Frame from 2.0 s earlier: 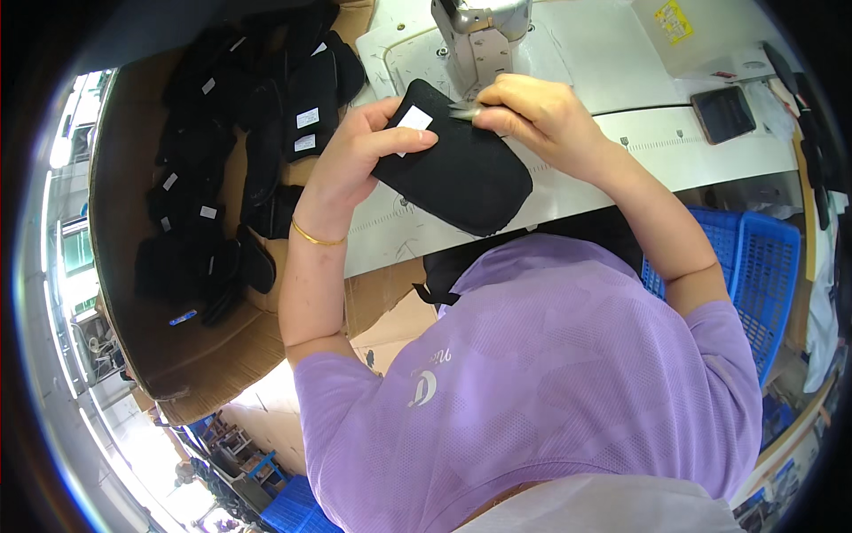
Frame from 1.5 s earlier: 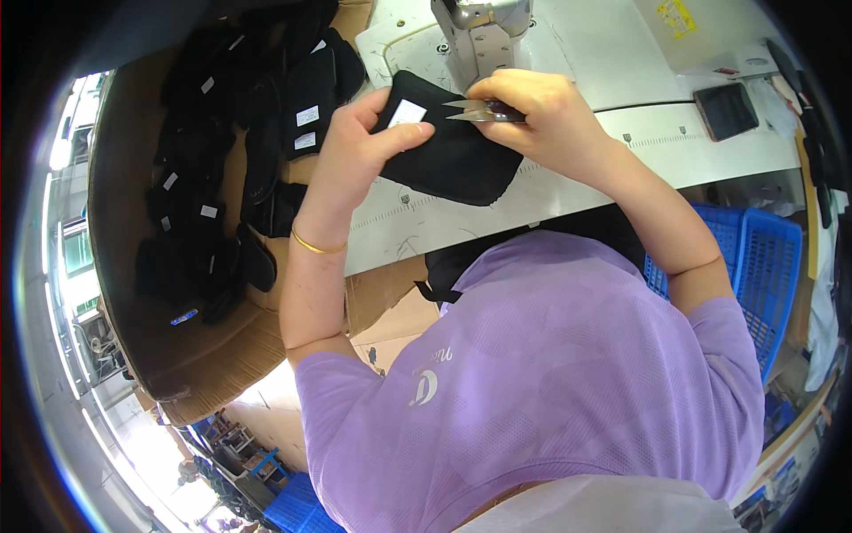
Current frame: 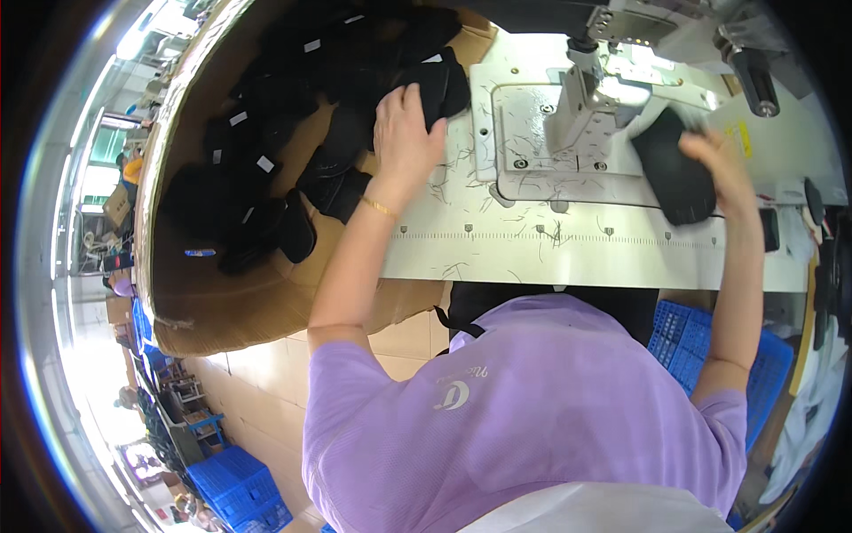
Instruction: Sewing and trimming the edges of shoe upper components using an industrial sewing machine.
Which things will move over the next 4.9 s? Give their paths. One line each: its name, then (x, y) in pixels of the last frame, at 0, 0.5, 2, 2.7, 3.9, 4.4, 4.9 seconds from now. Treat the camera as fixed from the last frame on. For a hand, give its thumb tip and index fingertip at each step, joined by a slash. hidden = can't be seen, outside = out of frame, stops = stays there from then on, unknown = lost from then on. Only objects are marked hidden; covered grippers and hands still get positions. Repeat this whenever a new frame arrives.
metal thread snips: (599, 180) (619, 184) (618, 118) (628, 113) (640, 115) (602, 161) (594, 237)
black fabric shoe tongue: (421, 93) (528, 183) (576, 92) (587, 73) (585, 75) (533, 124) (546, 192)
left hand: (448, 120)/(426, 90) (501, 152)/(507, 133) (530, 108)/(562, 90) (561, 120)/(575, 90) (574, 124)/(583, 99) (518, 119)/(521, 95) (530, 156)/(539, 141)
right hand: (674, 128)/(674, 138) (599, 177)/(603, 166) (595, 116)/(587, 155) (600, 105)/(587, 141) (617, 112)/(596, 142) (606, 162)/(591, 161) (566, 228)/(583, 196)

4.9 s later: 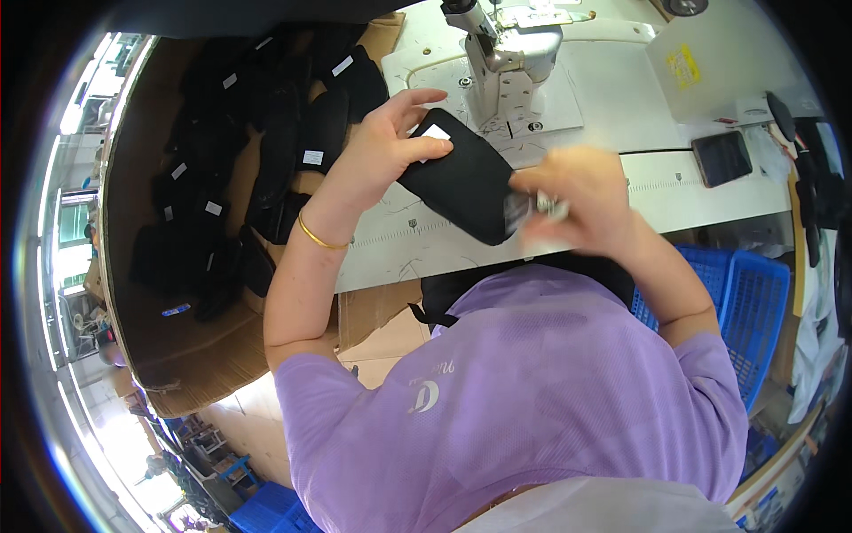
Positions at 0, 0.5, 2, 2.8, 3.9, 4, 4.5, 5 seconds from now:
metal thread snips: (535, 207) (509, 137) (573, 104) (550, 106) (548, 68) (548, 67) (558, 64) (558, 65)
black fabric shoe tongue: (324, 132) (324, 132) (457, 90) (448, 75) (442, 60) (443, 66) (444, 85) (449, 70)
left hand: (449, 138)/(459, 118) (433, 126)/(448, 122) (433, 20)/outside (452, 88)/(465, 80) (474, 97)/(475, 64) (452, 105)/(453, 77) (495, 129)/(500, 114) (499, 119)/(509, 94)
right hand: (503, 204)/(514, 165) (514, 132)/(499, 150) (528, 93)/(517, 120) (508, 95)/(500, 134) (512, 59)/(502, 103) (512, 60)/(503, 105) (518, 63)/(520, 111) (519, 63)/(522, 112)

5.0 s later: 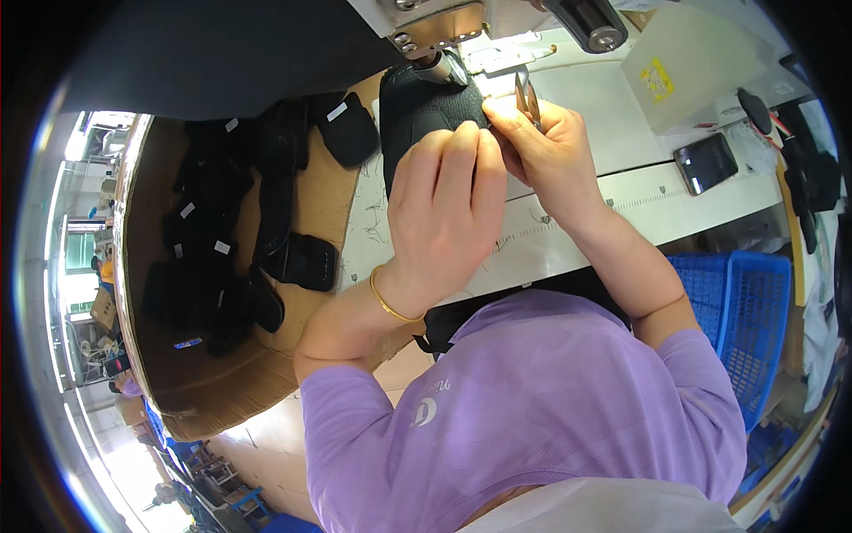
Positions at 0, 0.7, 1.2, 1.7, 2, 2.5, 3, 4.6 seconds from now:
metal thread snips: (527, 101) (527, 107) (520, 173) (480, 181) (525, 208) (485, 181) hidden (524, 141)
black fabric shoe tongue: (429, 117) (424, 98) (408, 143) (458, 227) (455, 188) (452, 215) (567, 87) hidden
black fabric shoe tongue: (347, 129) (347, 129) (347, 129) (347, 129) (347, 129) (347, 129) (353, 127) (441, 138)
left hand: (477, 160)/(482, 137) (475, 135)/(468, 106) (410, 142)/(412, 115) (436, 194)/(452, 172) (423, 174)/(438, 169) (429, 179)/(443, 170) (373, 109)/(340, 114) (412, 60)/(424, 46)
right hand: (491, 105)/(498, 150) (496, 107)/(493, 149) (511, 152)/(502, 170) (481, 204)/(496, 179) (486, 226)/(492, 197) (493, 180)/(487, 194) (579, 86)/(590, 88) (491, 135)/(497, 173)

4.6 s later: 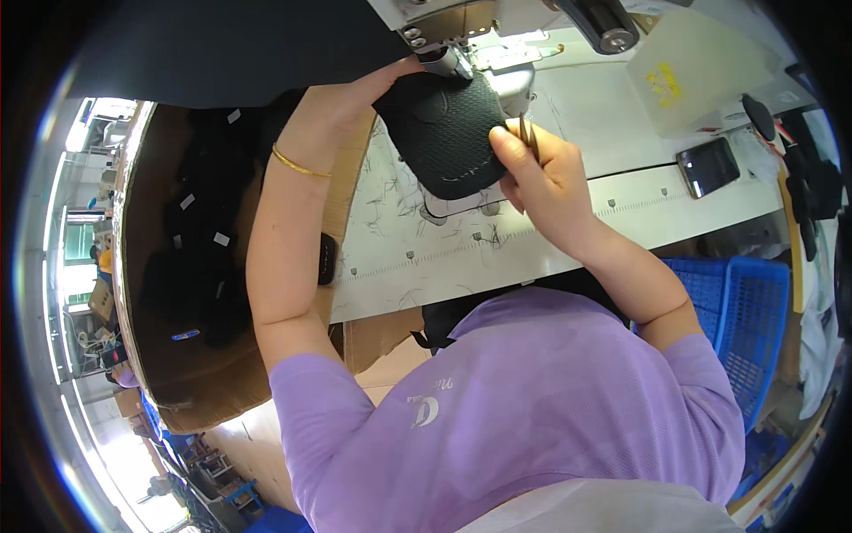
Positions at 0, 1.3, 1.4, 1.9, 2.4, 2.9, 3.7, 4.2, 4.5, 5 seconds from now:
metal thread snips: (528, 139) (531, 105) (530, 105) (536, 107) (542, 105) (543, 110) (487, 175) (494, 171) (498, 169) (546, 174)
black fabric shoe tongue: (446, 133) (395, 106) (398, 102) (419, 117) (418, 91) (425, 85) (456, 224) (458, 190) (460, 208) (457, 216)
left hand: (418, 55)/(430, 41) (441, 137)/(455, 103) (450, 134)/(456, 102) (466, 157)/(458, 142) (471, 129)/(477, 112) (468, 125)/(466, 102) (443, 185)/(452, 176) (434, 162)/(446, 155) (434, 171)/(452, 162) (439, 185)/(452, 179)
right hand: (495, 132)/(500, 170) (489, 106)/(477, 134) (490, 105)/(477, 134) (495, 105)/(485, 136) (500, 102)/(495, 140) (509, 105)/(489, 135) (482, 189)/(489, 172) (506, 176)/(499, 184) (502, 174)/(497, 180) (528, 157)/(516, 172)

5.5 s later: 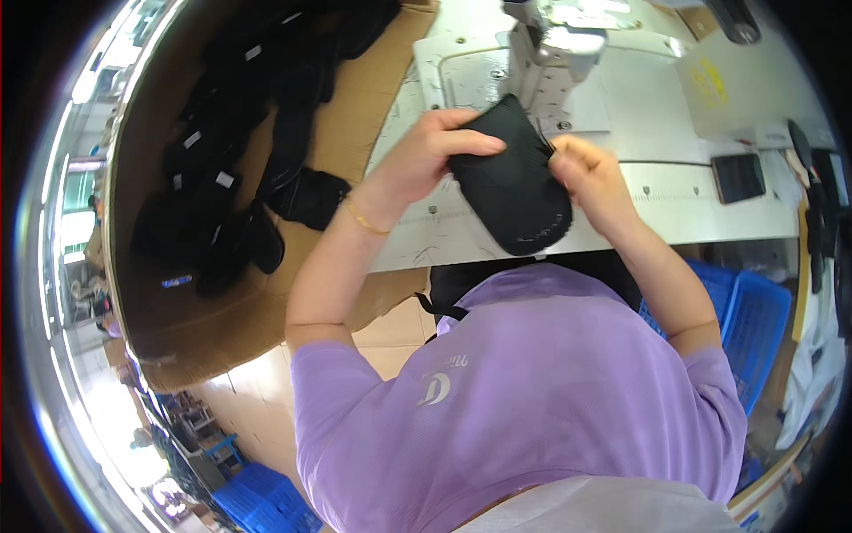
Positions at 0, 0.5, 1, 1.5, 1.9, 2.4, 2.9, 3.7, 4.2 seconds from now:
metal thread snips: (549, 145) (645, 37) (567, 143) (604, 122) (602, 127) (597, 128) (582, 79) (599, 78) (609, 78)
black fabric shoe tongue: hidden (337, 84) (479, 159) (501, 81) (498, 80) (508, 77) (496, 55) (449, 45) (486, 57)
left hand: (493, 141)/(503, 138) (345, 105)/(320, 93) (446, 96)/(488, 99) (479, 3)/outside (485, 6)/outside (477, 90)/(490, 63) (465, 57)/(508, 38) (527, 85)/(512, 47) (540, 115)/(555, 94)
right hand: (541, 164)/(534, 163) (640, 35)/(643, 53) (539, 140)/(529, 162) (563, 103)/(552, 125) (559, 108)/(546, 132) (548, 105)/(550, 140) (536, 65)/(539, 106) (553, 61)/(536, 86) (562, 60)/(560, 104)

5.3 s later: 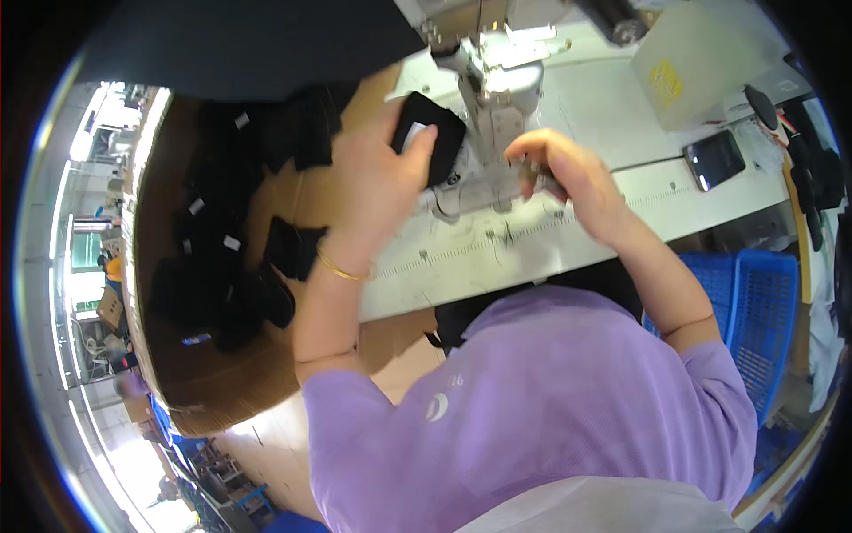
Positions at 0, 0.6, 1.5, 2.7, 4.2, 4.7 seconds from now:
metal thread snips: (543, 177) (516, 154) (552, 193) hidden (370, 210) (369, 212)
black fabric shoe tongue: (429, 137) (475, 199) (470, 199) hidden hidden hidden
left hand: (423, 122)/(426, 100) (461, 162)/(468, 153) (443, 179)/(450, 157) (331, 155)/(285, 158) (241, 210)/(235, 223) (189, 223)/(175, 230)
right hand: (526, 161)/(509, 163) (508, 193)/(512, 169) (536, 168)/(527, 185) (580, 92)/(588, 104) (385, 201)/(351, 193) (381, 201)/(353, 194)

